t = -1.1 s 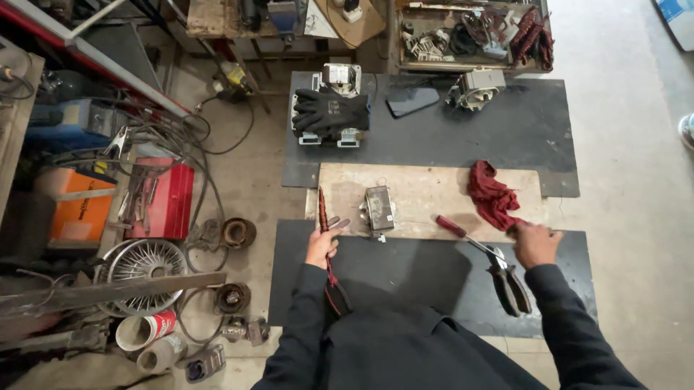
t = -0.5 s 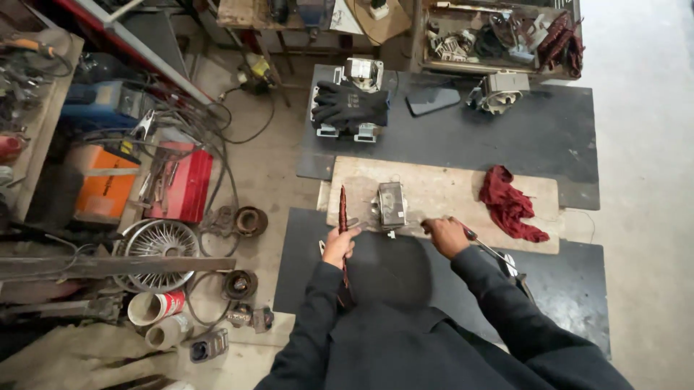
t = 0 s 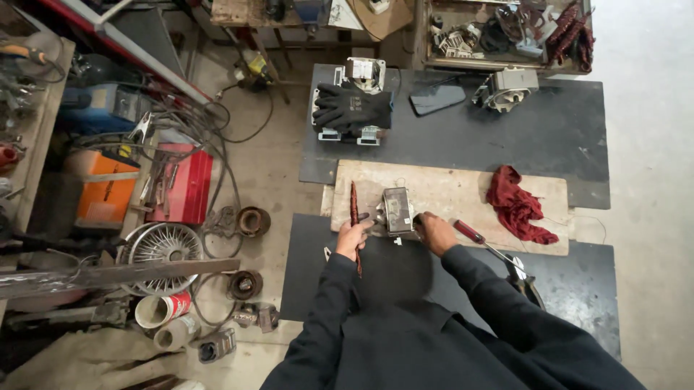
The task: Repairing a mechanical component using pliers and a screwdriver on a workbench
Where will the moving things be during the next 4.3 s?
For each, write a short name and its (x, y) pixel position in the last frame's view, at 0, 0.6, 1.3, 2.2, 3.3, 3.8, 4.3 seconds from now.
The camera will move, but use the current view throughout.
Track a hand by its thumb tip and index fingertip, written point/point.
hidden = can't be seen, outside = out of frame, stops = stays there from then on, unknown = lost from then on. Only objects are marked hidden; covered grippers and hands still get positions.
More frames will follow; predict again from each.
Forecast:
red tape-wrapped pointed tool with cable: (355, 210) (352, 210) (358, 204) (342, 218) (355, 200) (359, 207) (349, 202)
left hand: (375, 222)/(370, 220) (371, 227)/(364, 223) (373, 219)/(368, 217) (362, 235)/(357, 221) (378, 211)/(369, 211) (376, 224)/(371, 220) (365, 219)/(365, 203)
right hand: (418, 229)/(418, 222) (442, 224)/(440, 221) (418, 225)/(417, 221) (443, 215)/(441, 203) (417, 221)/(417, 216) (411, 222)/(413, 218) (534, 223)/(536, 220)

